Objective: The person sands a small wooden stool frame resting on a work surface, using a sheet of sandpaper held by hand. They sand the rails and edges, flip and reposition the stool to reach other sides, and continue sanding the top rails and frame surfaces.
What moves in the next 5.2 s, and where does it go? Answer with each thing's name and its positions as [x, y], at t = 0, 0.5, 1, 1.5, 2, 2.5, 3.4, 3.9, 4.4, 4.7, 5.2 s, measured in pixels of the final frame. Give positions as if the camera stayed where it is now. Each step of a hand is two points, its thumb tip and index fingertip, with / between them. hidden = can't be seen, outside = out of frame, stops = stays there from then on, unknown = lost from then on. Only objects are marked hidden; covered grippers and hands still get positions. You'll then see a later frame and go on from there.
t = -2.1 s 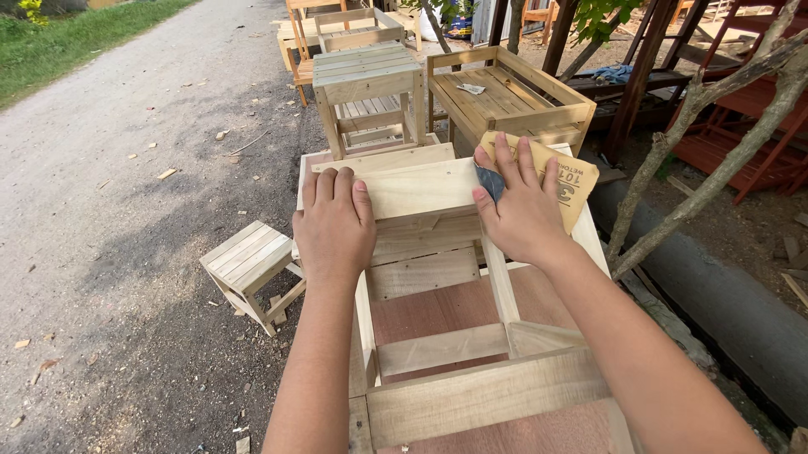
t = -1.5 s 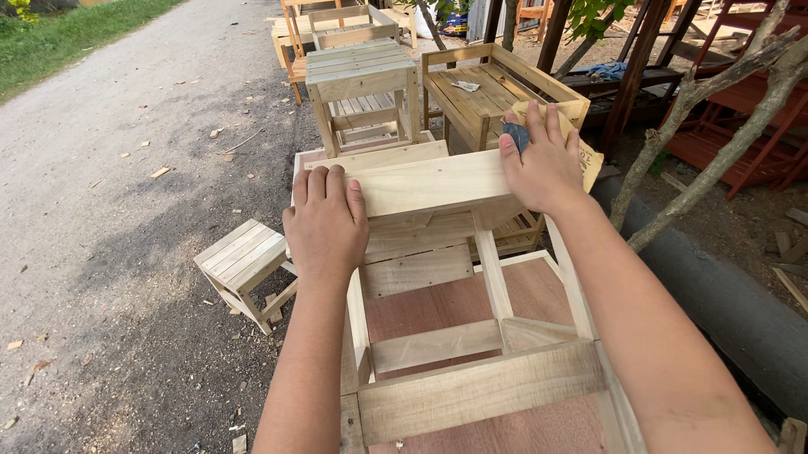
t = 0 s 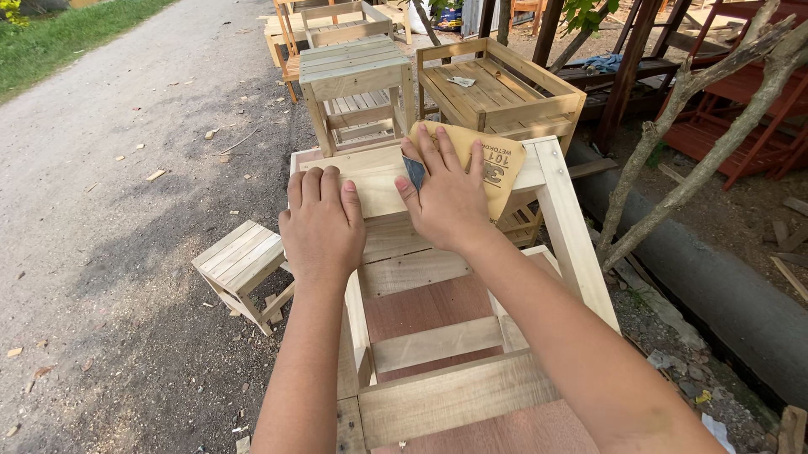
tan sandpaper sheet: [471, 165] [459, 199] [409, 166] [389, 184] [381, 196] [373, 179] [359, 172] [362, 192] [315, 166] [326, 177] [343, 173]
pale wooden stool frame: [457, 298] [461, 299] [446, 288] [449, 292] [442, 287] [440, 286] [441, 282] stops
left hand: [350, 185]/[332, 171] [350, 186]/[333, 171] [384, 229]/[370, 164] [401, 232]/[398, 214] [451, 202]/[416, 155] [444, 191]/[410, 155] [421, 174]/[398, 142] [410, 183]/[398, 148] [370, 166]/[365, 137] [377, 167]/[369, 133] [388, 185]/[378, 150]
right hand: [405, 193]/[414, 153] [383, 213]/[386, 164] [400, 221]/[406, 199] [468, 160]/[466, 141] [457, 158]/[460, 142] [455, 158]/[459, 151] [454, 153]/[459, 146] stops

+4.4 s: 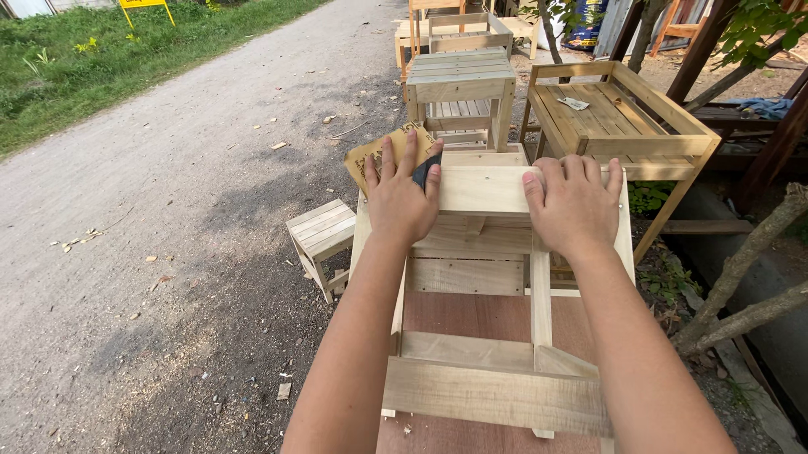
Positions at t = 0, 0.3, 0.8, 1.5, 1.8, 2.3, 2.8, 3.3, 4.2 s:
tan sandpaper sheet: [391, 164] [398, 175] [414, 175] [408, 167] [431, 166] [402, 180] [430, 193] [415, 191] [415, 192]
left hand: [441, 173]/[444, 146] [447, 176]/[448, 142] [453, 195]/[452, 160] [471, 177]/[462, 137] [485, 184]/[483, 139] [453, 187]/[407, 161] [471, 187]/[414, 169] [462, 183]/[400, 182] [462, 187]/[403, 194]

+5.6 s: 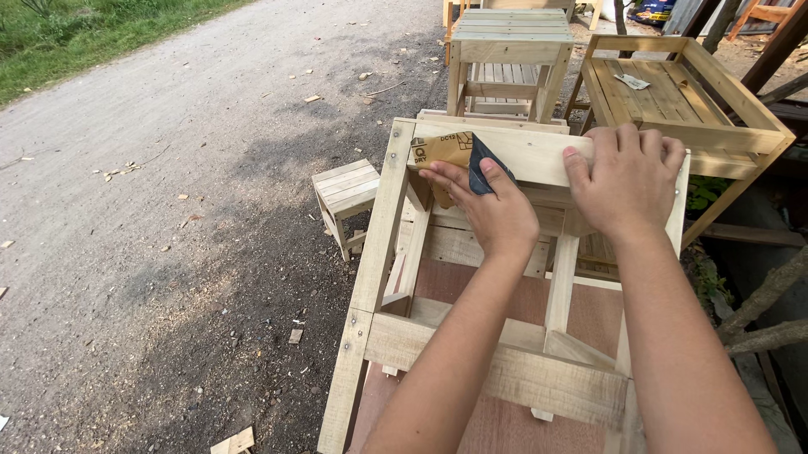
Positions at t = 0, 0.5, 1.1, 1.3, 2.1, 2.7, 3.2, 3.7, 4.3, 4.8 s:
tan sandpaper sheet: [454, 161] [482, 167] [440, 159] [494, 168] [441, 160] [484, 169] [489, 121] [502, 135] [502, 123] [486, 125]
left hand: [498, 167]/[438, 172] [509, 161]/[446, 165] [477, 154]/[417, 166] [510, 154]/[451, 158] [476, 158]/[422, 165] [542, 177]/[520, 130] [512, 176]/[533, 123] [553, 181]/[556, 131] [552, 158]/[559, 118] [541, 160]/[526, 113]

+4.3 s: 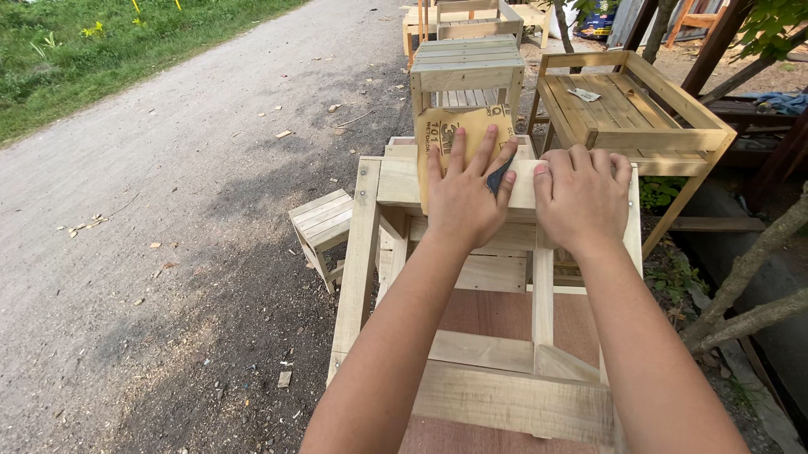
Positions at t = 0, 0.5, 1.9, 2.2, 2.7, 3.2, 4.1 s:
tan sandpaper sheet: [462, 151] [449, 154] [402, 174] [391, 150] [428, 178] [445, 161] [465, 155]
left hand: [512, 181]/[514, 144] [502, 182]/[484, 141] [446, 179]/[430, 138] [436, 161]/[399, 131] [474, 185]/[448, 141] [502, 179]/[492, 135] [523, 194]/[511, 151]

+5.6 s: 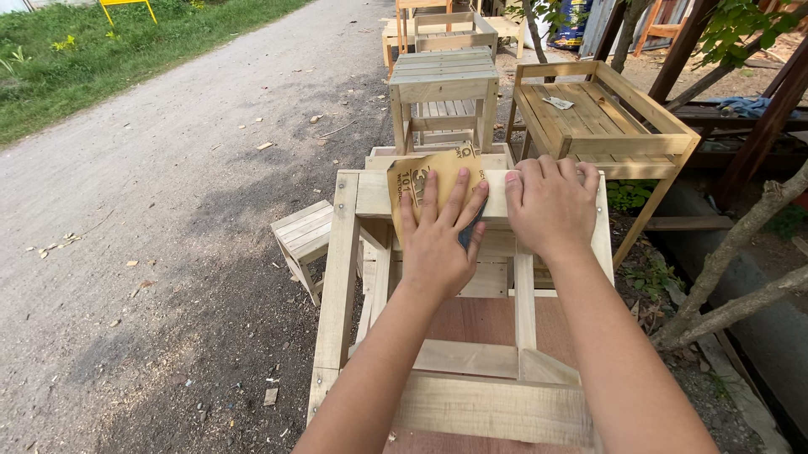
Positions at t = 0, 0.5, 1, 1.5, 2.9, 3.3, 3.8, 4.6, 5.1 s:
tan sandpaper sheet: [436, 189] [428, 173] [439, 163] [396, 184] [337, 159] [344, 165] [357, 179] [361, 220] [363, 190]
pale wooden stool frame: [465, 303] [467, 303] [472, 303] [471, 301] [466, 300] [469, 301] [483, 313] [500, 314] [494, 314]
left hand: [487, 205]/[490, 161] [475, 193]/[470, 154] [484, 187]/[476, 155] [442, 199]/[433, 160] [388, 177]/[373, 144] [381, 179]/[358, 144] [398, 206]/[376, 166] [403, 247]/[389, 202] [410, 210]/[394, 167]
right hand: [514, 174]/[521, 173] [514, 176]/[522, 177] [516, 178]/[524, 178] [519, 178]/[526, 179] [513, 179]/[524, 176] [474, 185]/[487, 162] [411, 196]/[427, 161] [422, 180]/[432, 176] [428, 177]/[434, 170]

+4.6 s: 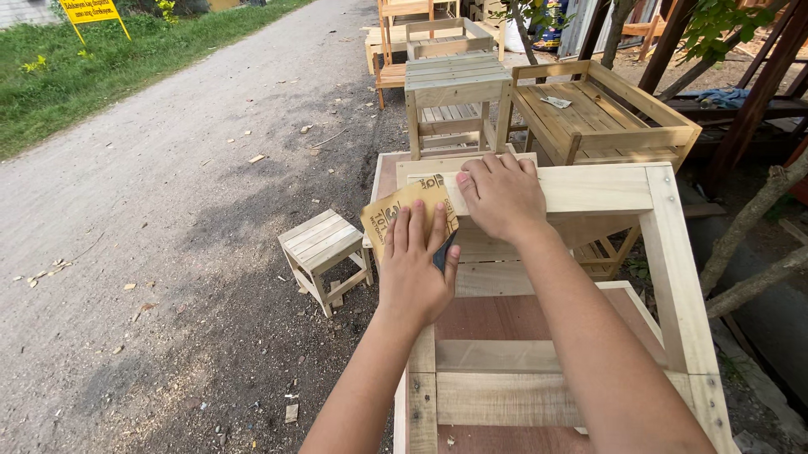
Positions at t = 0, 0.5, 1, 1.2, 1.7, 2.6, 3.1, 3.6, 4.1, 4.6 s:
tan sandpaper sheet: [409, 219] [408, 190] [405, 183] [406, 233] [406, 239] [404, 206] [400, 186] [401, 182] [396, 174] [389, 176]
pale wooden stool frame: [549, 303] [545, 303] [545, 303] [547, 301] [547, 304] [546, 303] [544, 301] [542, 302] [536, 303] [531, 302]
left hand: [454, 243]/[435, 200] [457, 207]/[436, 166] [458, 200]/[432, 159] [461, 253]/[437, 207] [460, 261]/[435, 215] [458, 232]/[433, 189] [455, 210]/[427, 171] [457, 197]/[428, 159] [454, 184]/[425, 149] [446, 182]/[417, 150]
right hand: [463, 177]/[468, 174] [470, 173]/[472, 167] [475, 175]/[483, 179] [474, 173]/[481, 180] [473, 174]/[481, 180] [471, 175]/[480, 180] [471, 174]/[479, 179] [469, 174]/[479, 179] [515, 180]/[528, 148] [580, 184]/[599, 150]

